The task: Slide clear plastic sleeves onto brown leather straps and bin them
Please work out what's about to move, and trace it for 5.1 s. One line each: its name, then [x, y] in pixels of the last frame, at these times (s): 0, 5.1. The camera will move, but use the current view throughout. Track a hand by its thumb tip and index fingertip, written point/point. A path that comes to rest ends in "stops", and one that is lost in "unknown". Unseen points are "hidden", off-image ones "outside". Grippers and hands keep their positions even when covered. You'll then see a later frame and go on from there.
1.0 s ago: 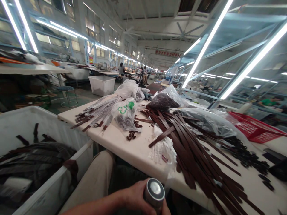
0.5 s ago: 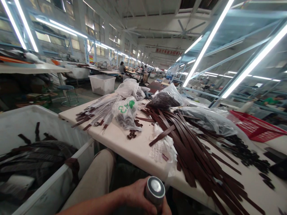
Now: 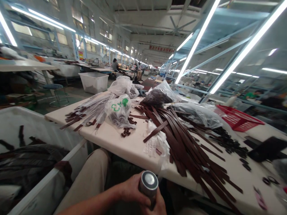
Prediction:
bunch of bare brown leather straps: [183, 139] [164, 122]
right hand: [141, 199]/[149, 181] [172, 128]/[179, 127]

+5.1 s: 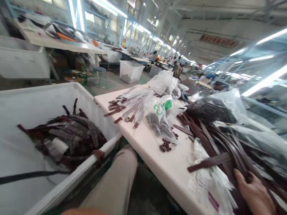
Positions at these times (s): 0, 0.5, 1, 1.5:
bunch of bare brown leather straps: [237, 161] [240, 166] [244, 170] [247, 173]

